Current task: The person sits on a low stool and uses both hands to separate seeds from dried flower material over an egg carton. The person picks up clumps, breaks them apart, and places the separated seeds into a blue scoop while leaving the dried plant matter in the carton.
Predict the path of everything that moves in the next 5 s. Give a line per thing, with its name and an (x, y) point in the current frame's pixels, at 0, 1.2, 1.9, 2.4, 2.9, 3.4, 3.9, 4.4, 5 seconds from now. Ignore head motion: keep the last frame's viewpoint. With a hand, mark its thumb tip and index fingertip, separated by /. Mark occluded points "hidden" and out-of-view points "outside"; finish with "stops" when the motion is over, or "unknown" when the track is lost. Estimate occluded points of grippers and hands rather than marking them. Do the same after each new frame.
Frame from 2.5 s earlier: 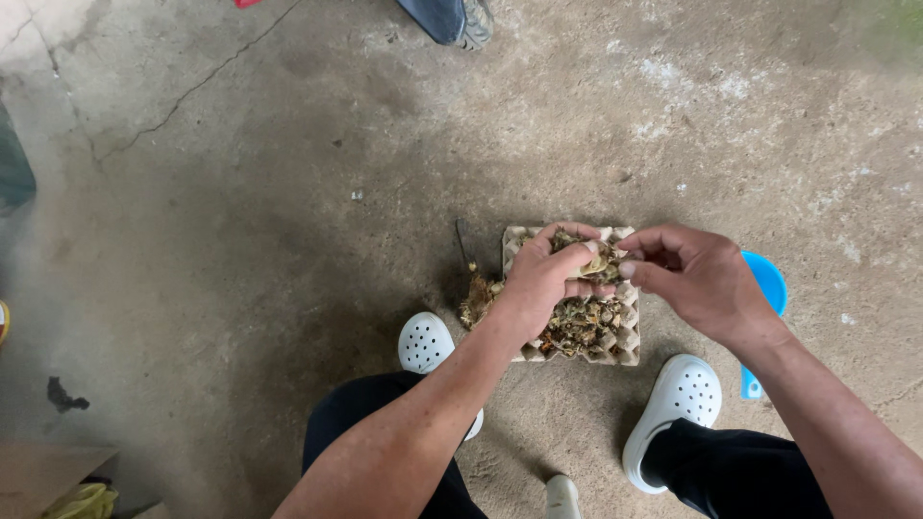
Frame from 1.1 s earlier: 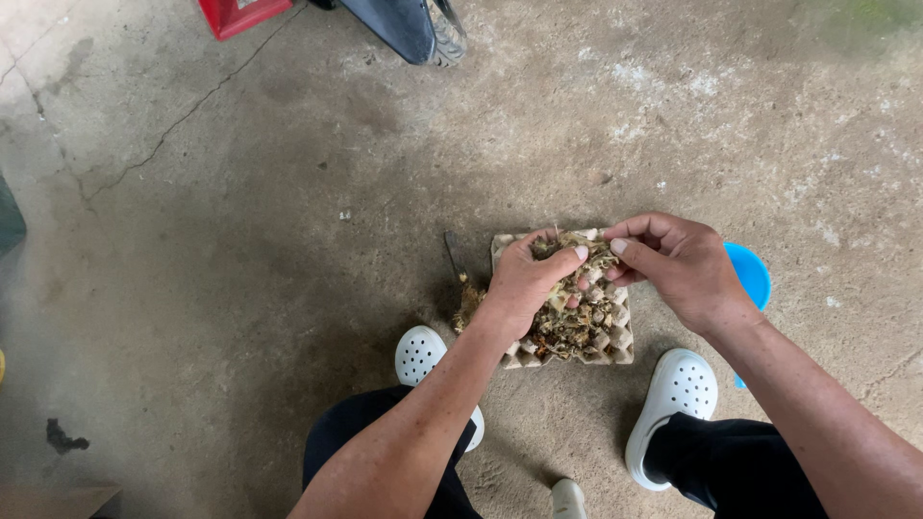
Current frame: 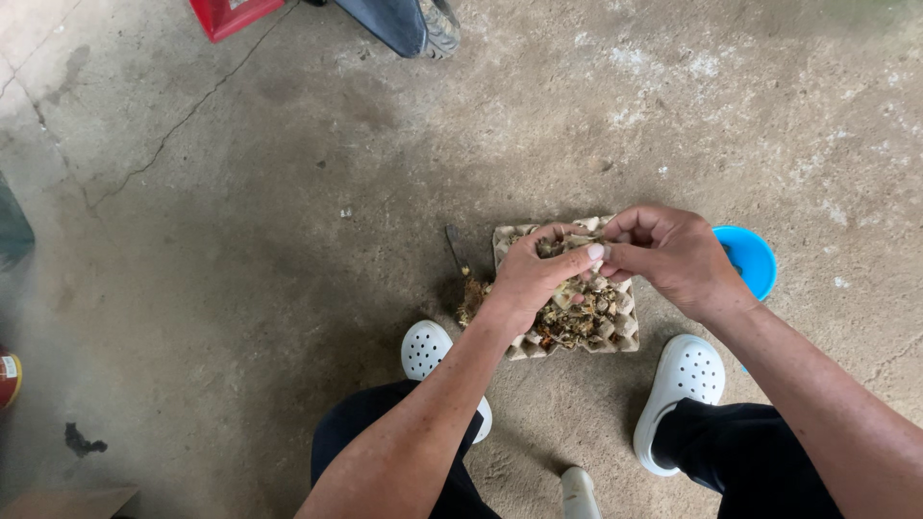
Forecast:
clump of dried flower material: (571, 259) (564, 256) (562, 254) (562, 254) (562, 253) (562, 259) (562, 255) (554, 250) (565, 250)
left hand: (597, 253)/(593, 240) (590, 259)/(585, 250) (589, 256)/(586, 246) (595, 256)/(592, 248) (590, 256)/(584, 252) (586, 241)/(590, 253) (581, 239)/(582, 236) (575, 231)/(574, 229) (591, 257)/(585, 239)
right hand: (607, 249)/(606, 241) (607, 245)/(597, 236) (615, 241)/(607, 237) (616, 242)/(612, 239) (602, 248)/(597, 243) (657, 205)/(656, 215) (606, 253)/(596, 240) (631, 226)/(627, 233) (629, 233)/(616, 229)

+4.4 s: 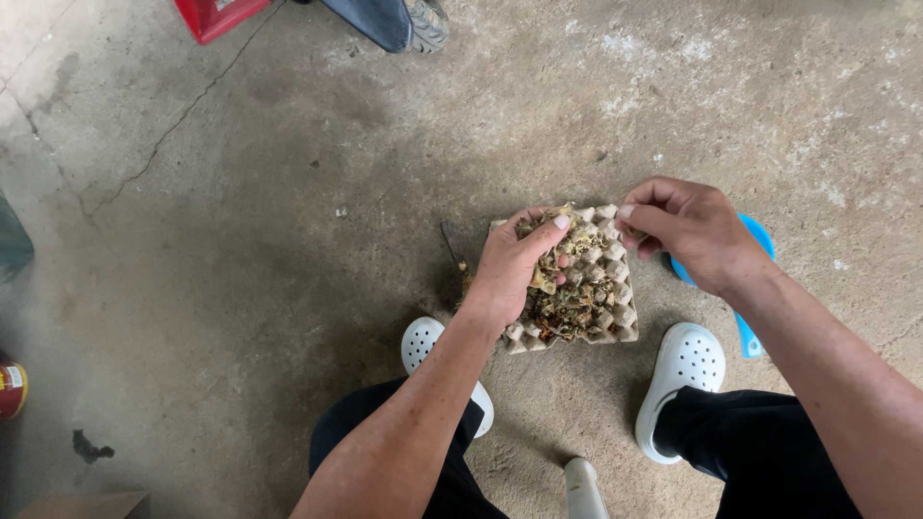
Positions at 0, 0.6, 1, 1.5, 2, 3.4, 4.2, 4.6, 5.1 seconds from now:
left hand: (568, 223)/(568, 221) (585, 248)/(579, 230) (589, 245)/(585, 233) (582, 231)/(576, 229) (576, 229)/(568, 220) (579, 254)/(581, 229) (589, 242)/(579, 238) (589, 250)/(576, 237) (573, 238)/(564, 236)
right hand: (625, 216)/(621, 223) (623, 222)/(610, 219) (609, 229)/(598, 228) (610, 236)/(604, 224) (607, 234)/(605, 237) (642, 197)/(642, 197) (598, 250)/(595, 247) (618, 233)/(616, 237) (640, 216)/(627, 203)

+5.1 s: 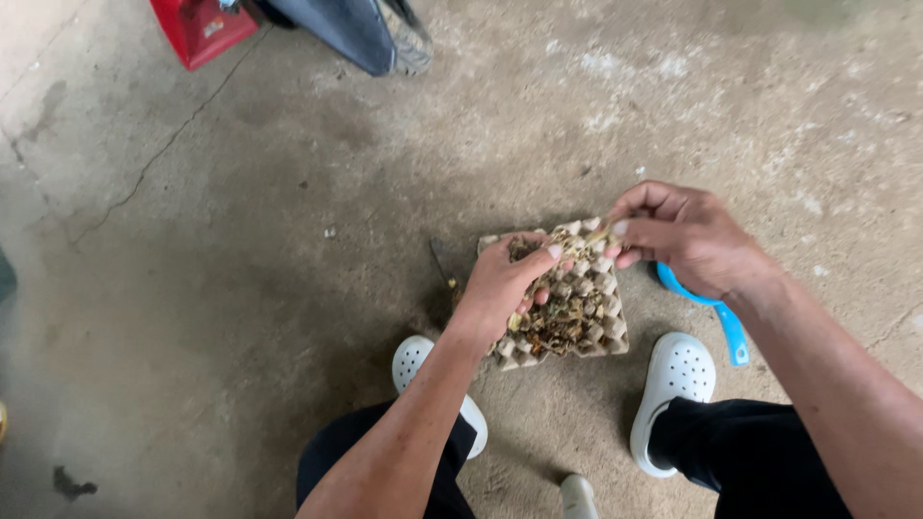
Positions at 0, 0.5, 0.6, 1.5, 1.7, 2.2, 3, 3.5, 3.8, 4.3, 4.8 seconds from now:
clump of dried flower material: (531, 257) (518, 243) (518, 241) (545, 250) (545, 254) (546, 253) (542, 249) stops
left hand: (559, 251)/(551, 249) (532, 215)/(537, 224) (530, 213)/(531, 220) (572, 257)/(565, 242) (576, 262)/(569, 244) (571, 267)/(564, 246) (566, 262)/(557, 246) (568, 271)/(562, 246) (575, 253)/(564, 244) (562, 247)/(561, 244) (569, 257)/(567, 249)
right hand: (623, 228)/(610, 215) (622, 220)/(614, 221) (620, 233)/(612, 227) (590, 237)/(583, 235) (583, 253)/(580, 242) (592, 254)/(589, 248) (615, 227)/(604, 224) (581, 254)/(578, 251) (587, 246)/(582, 245) (604, 227)/(598, 230) (590, 245)/(582, 239)

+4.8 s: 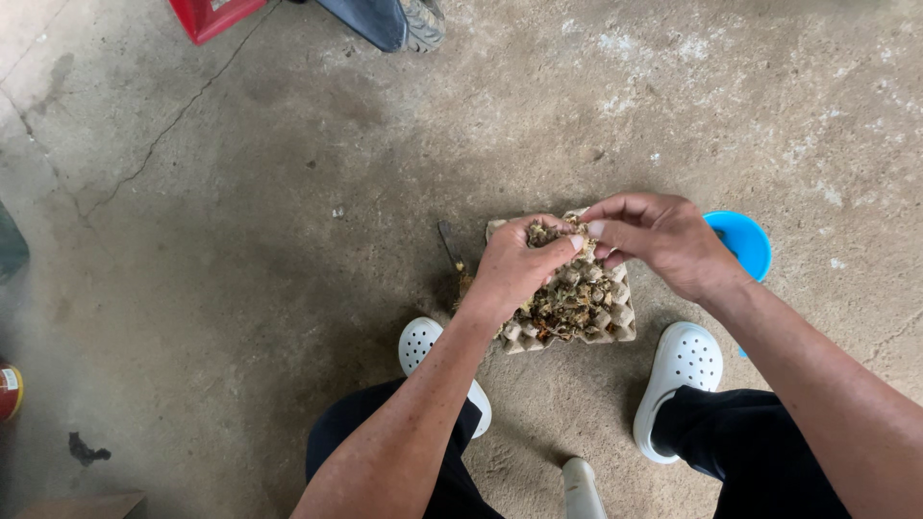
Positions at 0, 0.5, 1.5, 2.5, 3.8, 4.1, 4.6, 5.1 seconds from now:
small bunch of dried flower bits: hidden hidden hidden (611, 207) (624, 219) (673, 212) hidden hidden
left hand: (581, 245)/(578, 237) (578, 244)/(573, 233) (582, 240)/(576, 236) (572, 236)/(570, 236) (571, 224)/(575, 238) (573, 253)/(575, 226) (580, 245)/(577, 231) (579, 235)/(576, 237)
right hand: (602, 233)/(594, 227) (606, 218)/(600, 223) (594, 236)/(592, 230) (624, 202)/(616, 202) (624, 212)/(610, 205) (646, 173)/(640, 184) (595, 238)/(592, 231) (604, 221)/(599, 222)

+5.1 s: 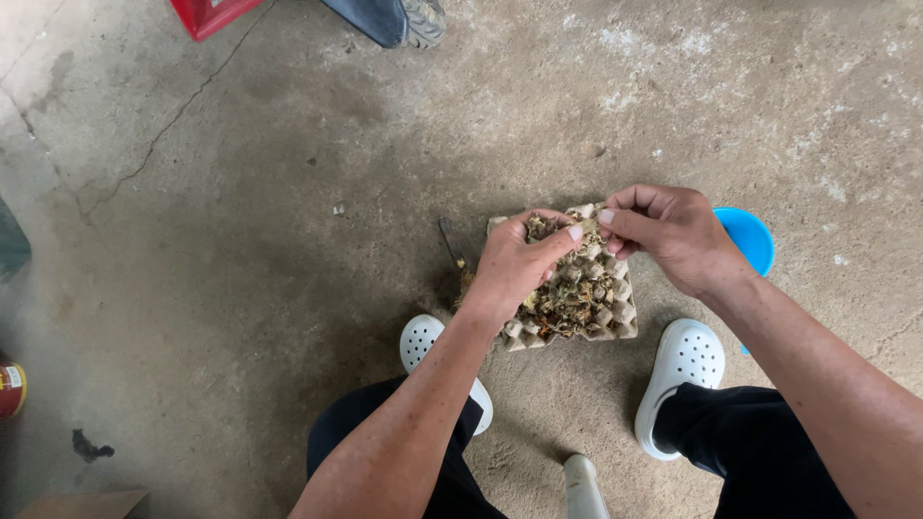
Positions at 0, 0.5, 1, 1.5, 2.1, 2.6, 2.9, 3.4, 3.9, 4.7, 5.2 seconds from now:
small bunch of dried flower bits: hidden hidden (634, 213) hidden hidden hidden hidden hidden (623, 224) (613, 229) (624, 230)
left hand: (580, 233)/(577, 234) (578, 237)/(573, 234) (575, 244)/(575, 222) (585, 248)/(578, 236) (576, 244)/(574, 232) (581, 245)/(574, 231) (579, 238)/(577, 228) (579, 253)/(574, 239) (580, 232)/(576, 235) (578, 257)/(573, 231) (569, 246)/(572, 231)
right hand: (605, 218)/(600, 219) (603, 228)/(601, 225) (621, 205)/(612, 198) (594, 230)/(591, 232) (628, 197)/(617, 197) (591, 235)/(586, 229) (600, 222)/(594, 222) (594, 237)/(589, 231) (624, 200)/(620, 198) (585, 245)/(582, 234) (615, 205)/(608, 206)

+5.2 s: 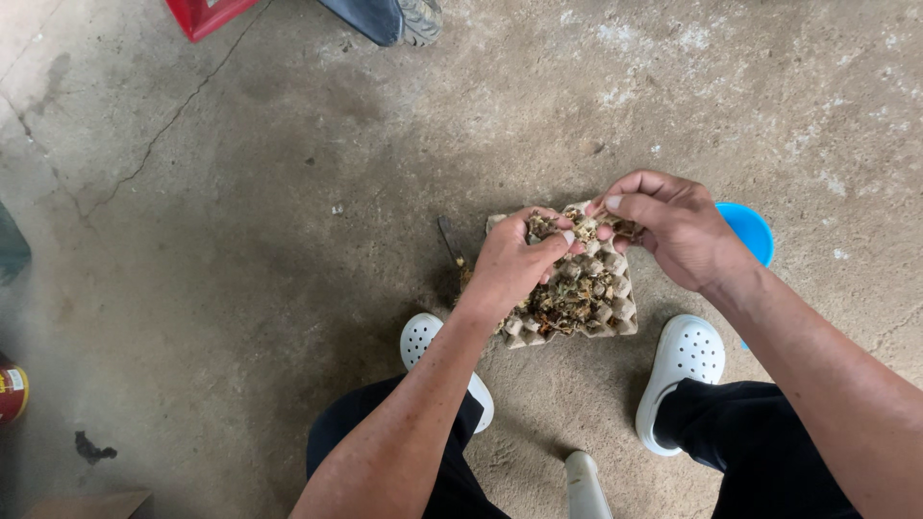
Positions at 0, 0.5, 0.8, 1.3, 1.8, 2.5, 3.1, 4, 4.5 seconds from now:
clump of dried flower material: (547, 231) (544, 233) (539, 240) (516, 235) (503, 222) (489, 232) stops
small bunch of dried flower bits: (623, 226) (604, 226) (607, 226) (638, 217) hidden hidden hidden hidden hidden
left hand: (569, 243)/(571, 228) (578, 232)/(572, 232) (560, 212)/(569, 235) (529, 194)/(540, 208) (511, 179)/(521, 191) (487, 184)/(503, 198) (493, 177)/(506, 191) (487, 183)/(506, 193) (491, 174)/(509, 192)
right hand: (614, 201)/(608, 203) (577, 244)/(575, 227) (580, 242)/(575, 223) (633, 199)/(621, 194) (590, 238)/(585, 236) (588, 247)/(584, 237) (542, 269)/(543, 277) (568, 249)/(567, 257) (629, 293)/(616, 285)

